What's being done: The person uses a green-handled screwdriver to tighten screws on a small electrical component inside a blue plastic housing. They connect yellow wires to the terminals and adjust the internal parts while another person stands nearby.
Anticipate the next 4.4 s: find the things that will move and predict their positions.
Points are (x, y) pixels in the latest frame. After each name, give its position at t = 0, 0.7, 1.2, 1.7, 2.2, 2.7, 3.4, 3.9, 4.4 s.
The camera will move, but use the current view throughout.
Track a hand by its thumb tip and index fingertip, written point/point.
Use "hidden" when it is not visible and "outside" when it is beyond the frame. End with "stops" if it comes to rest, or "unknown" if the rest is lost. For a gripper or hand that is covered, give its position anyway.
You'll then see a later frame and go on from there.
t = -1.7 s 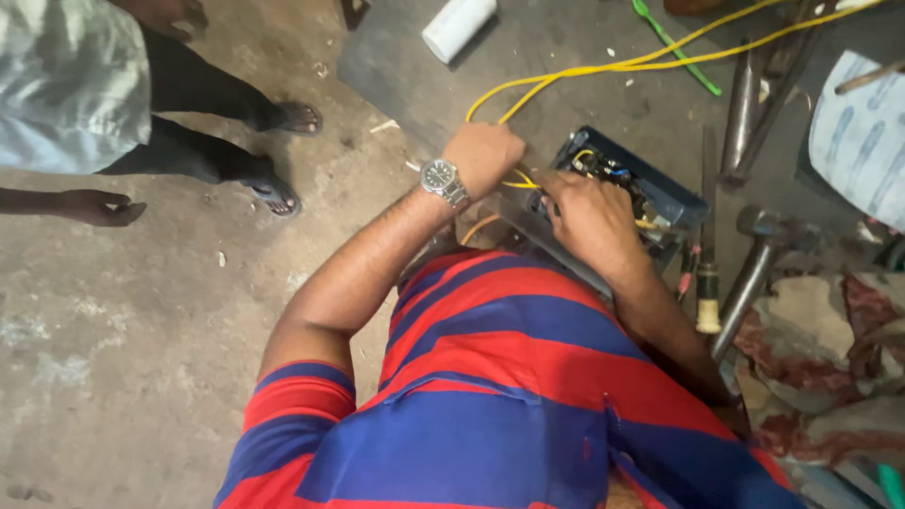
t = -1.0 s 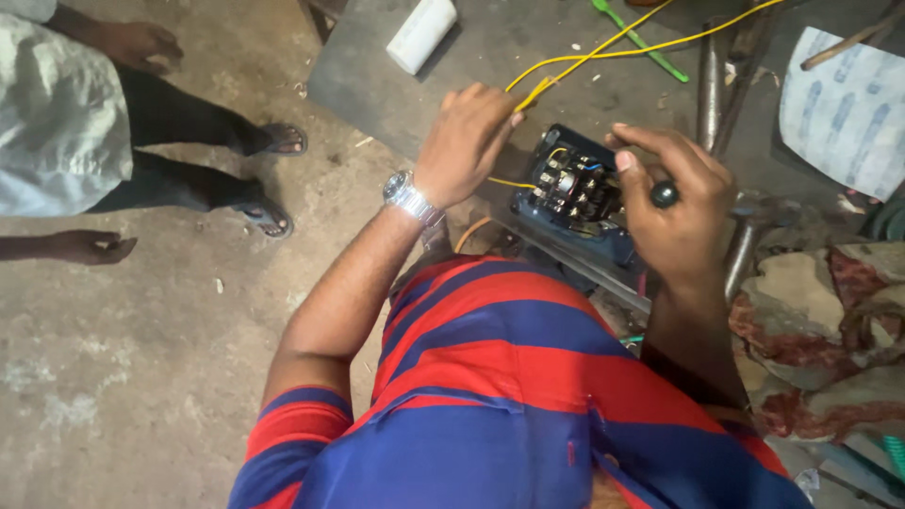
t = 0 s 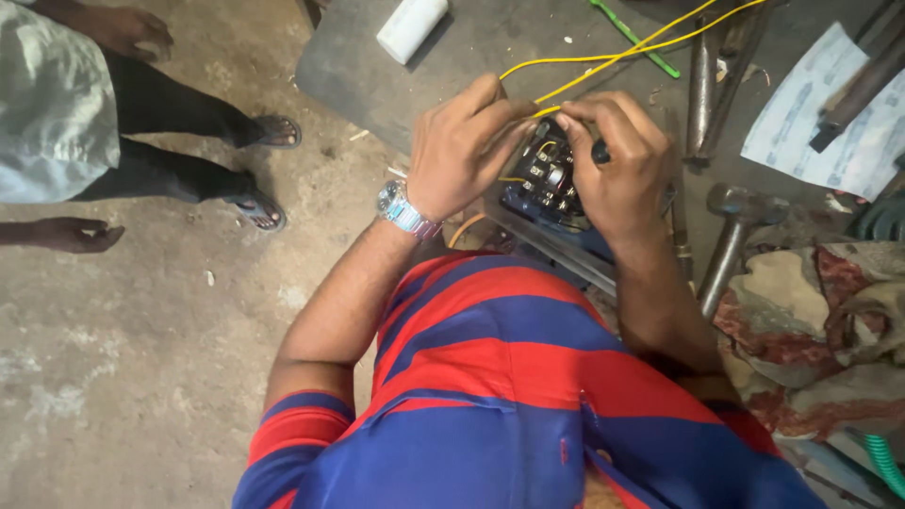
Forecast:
green-handled screwdriver: (601, 151) (656, 196) (610, 174) (599, 170) (599, 169) (582, 160) (587, 153) (582, 162) (574, 165)
blue housing with electrical component: (563, 184) (582, 198) (572, 198) (574, 197) (572, 195) (572, 197) (577, 196) (576, 196) (567, 199)
long yellow wire: (587, 58) (567, 65) (572, 72) (582, 70) (574, 69) (566, 69) (554, 68) (558, 68) (563, 69)
left hand: (528, 130)/(529, 110) (522, 157)/(524, 152) (536, 166)/(537, 164) (528, 172)/(536, 166) (537, 168)/(540, 162) (543, 163)/(537, 160) (542, 163)/(540, 151) (535, 173)/(539, 157) (531, 171)/(528, 161)
right hand: (561, 118)/(571, 107) (797, 214)/(759, 199) (664, 149)/(651, 154) (647, 140)/(636, 142) (642, 155)/(632, 154) (618, 166)/(604, 149) (630, 168)/(632, 140) (606, 184)/(613, 160) (581, 183)/(588, 153)

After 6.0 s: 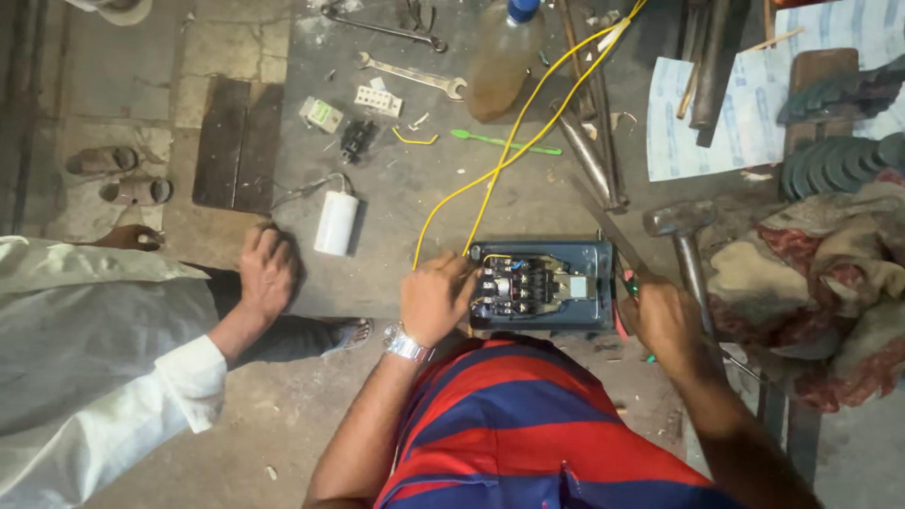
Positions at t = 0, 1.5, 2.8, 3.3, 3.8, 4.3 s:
green-handled screwdriver: (631, 283) hidden (719, 235) (707, 235) (666, 271) (518, 244)
blue housing with electrical component: (540, 286) (551, 279) (551, 274) (555, 274) (555, 272) (547, 281)
long yellow wire: (495, 171) (475, 181) (454, 187) (447, 191) (446, 193) (458, 183)
left hand: (477, 274)/(470, 269) (478, 276)/(474, 264) (475, 272)/(483, 258) (482, 268)/(485, 262) (479, 270)/(482, 260) (490, 266)/(492, 249)

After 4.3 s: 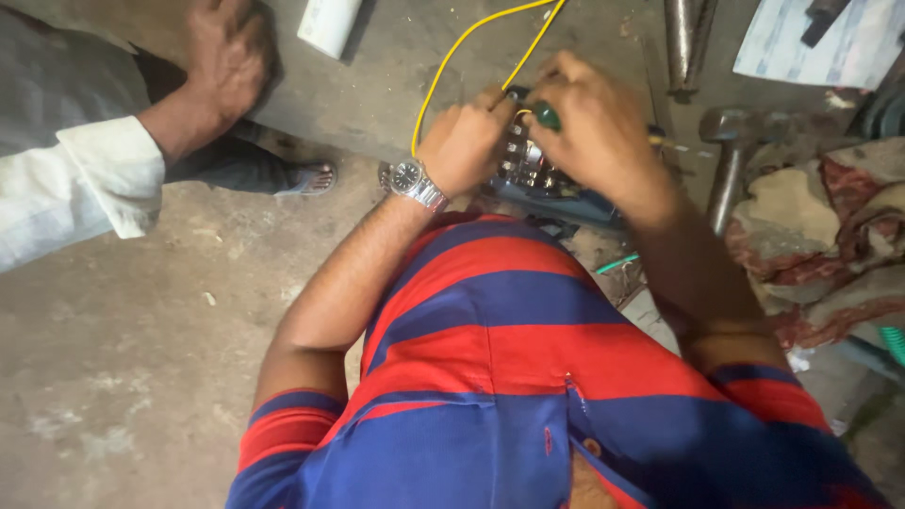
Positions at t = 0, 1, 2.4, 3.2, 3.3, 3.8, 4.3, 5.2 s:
green-handled screwdriver: (546, 116) (552, 109) (545, 111) (544, 101) (541, 101) (538, 101) (546, 91) (587, 119)
blue housing with electrical component: (559, 170) (568, 164) (576, 163) (567, 167) (564, 167) (562, 167) (564, 165) (560, 157)
long yellow wire: (488, 18) (530, 9) (528, 9) (516, 11) (515, 11) (508, 14) stops
left hand: (496, 138)/(505, 118) (529, 122)/(536, 101) (527, 118)/(537, 96) (504, 128)/(510, 115) (502, 129)/(511, 116) (501, 131)/(506, 121) (503, 133)/(504, 122) (518, 142)/(512, 130)
right hand: (526, 119)/(532, 98) (550, 109)/(555, 95) (541, 119)/(542, 98) (522, 118)/(530, 108) (524, 118)/(530, 107) (522, 120)/(526, 110) (528, 99)/(526, 90) (635, 82)/(626, 102)

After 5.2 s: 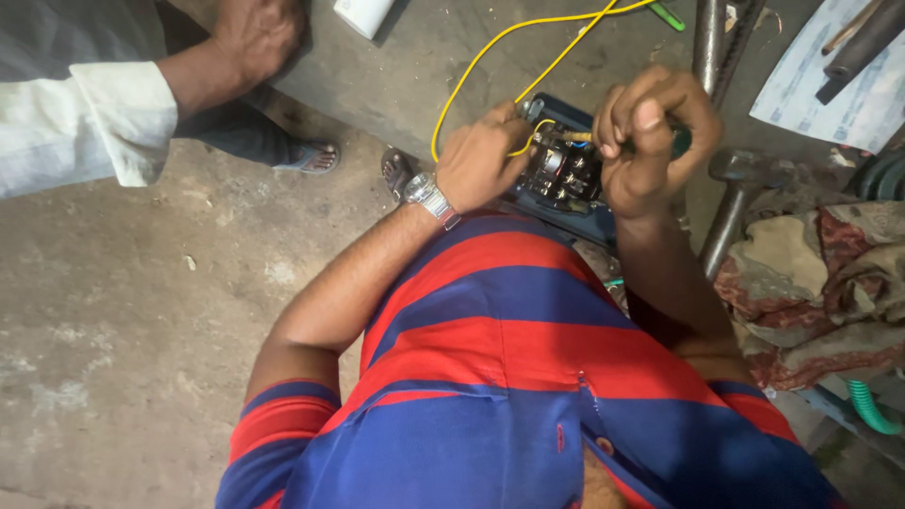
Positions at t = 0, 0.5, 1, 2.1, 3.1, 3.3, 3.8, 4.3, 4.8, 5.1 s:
green-handled screwdriver: (605, 137) (614, 133) (605, 128) (610, 147) (590, 146) (584, 142) (577, 142) (567, 137) stops
long yellow wire: (537, 21) (536, 22) (535, 20) (536, 17) (537, 15) (536, 16) (547, 16) (559, 19) stops
right hand: (659, 108)/(645, 127) (677, 106)/(641, 96) (680, 107)/(643, 104) (665, 139)/(623, 143) (634, 164)/(614, 137) (621, 155)/(603, 118) (570, 157)/(581, 125) (578, 149)/(577, 117) (566, 147)/(568, 124) (579, 153)/(564, 121)

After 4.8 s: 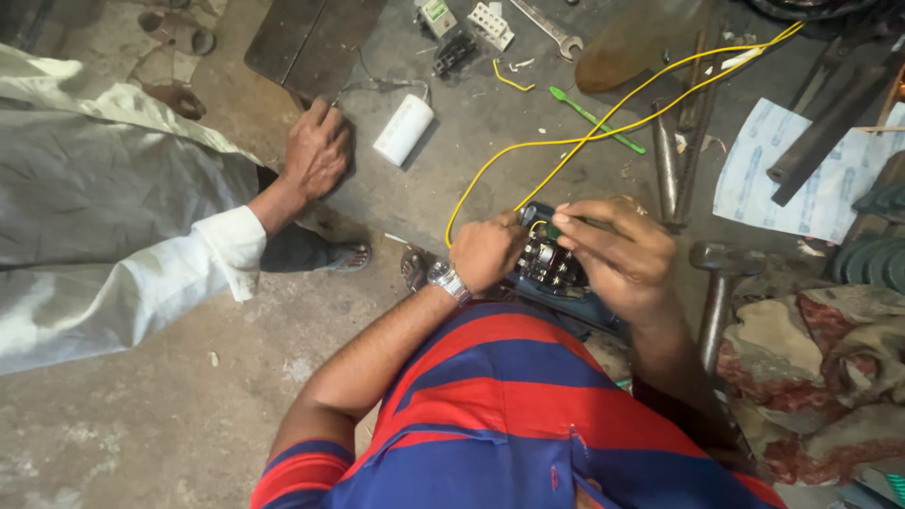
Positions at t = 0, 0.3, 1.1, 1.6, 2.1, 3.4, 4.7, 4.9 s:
blue housing with electrical component: (557, 269) (559, 271) (559, 270) (558, 273) (562, 272) (566, 278) (575, 274) (576, 272)
right hand: (559, 239)/(557, 220) (571, 244)/(553, 218) (573, 230)/(580, 202) (565, 252)/(549, 228) (577, 237)/(563, 230) (537, 254)/(543, 263) (552, 210)/(555, 226) (570, 214)/(570, 214)

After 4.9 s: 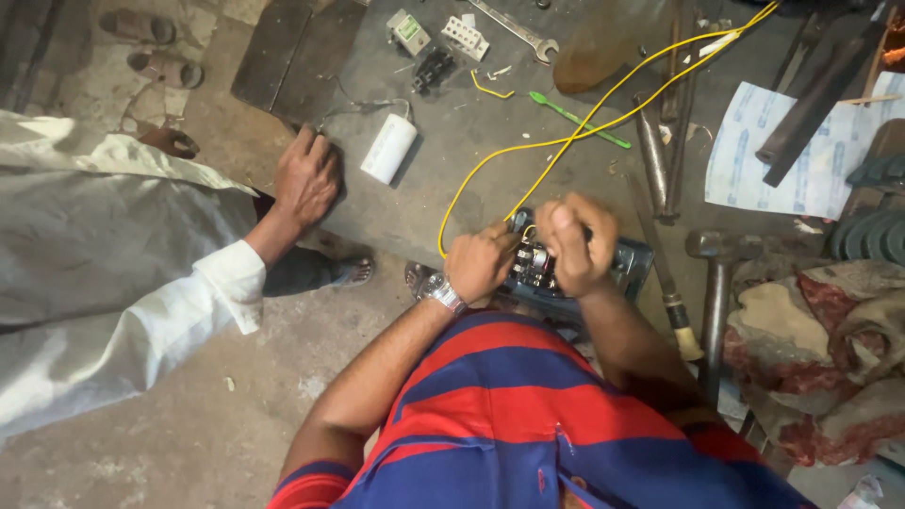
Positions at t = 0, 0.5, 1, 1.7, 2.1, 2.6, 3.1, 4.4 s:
green-handled screwdriver: hidden hidden hidden (538, 238) (540, 235) (543, 230) hidden (699, 250)
right hand: (562, 215)/(562, 215) (542, 239)/(526, 250) (554, 215)/(542, 220) (567, 233)/(567, 252) (561, 240)/(550, 252) (576, 222)/(560, 233) (548, 249)/(544, 262) (805, 227)/(793, 230)

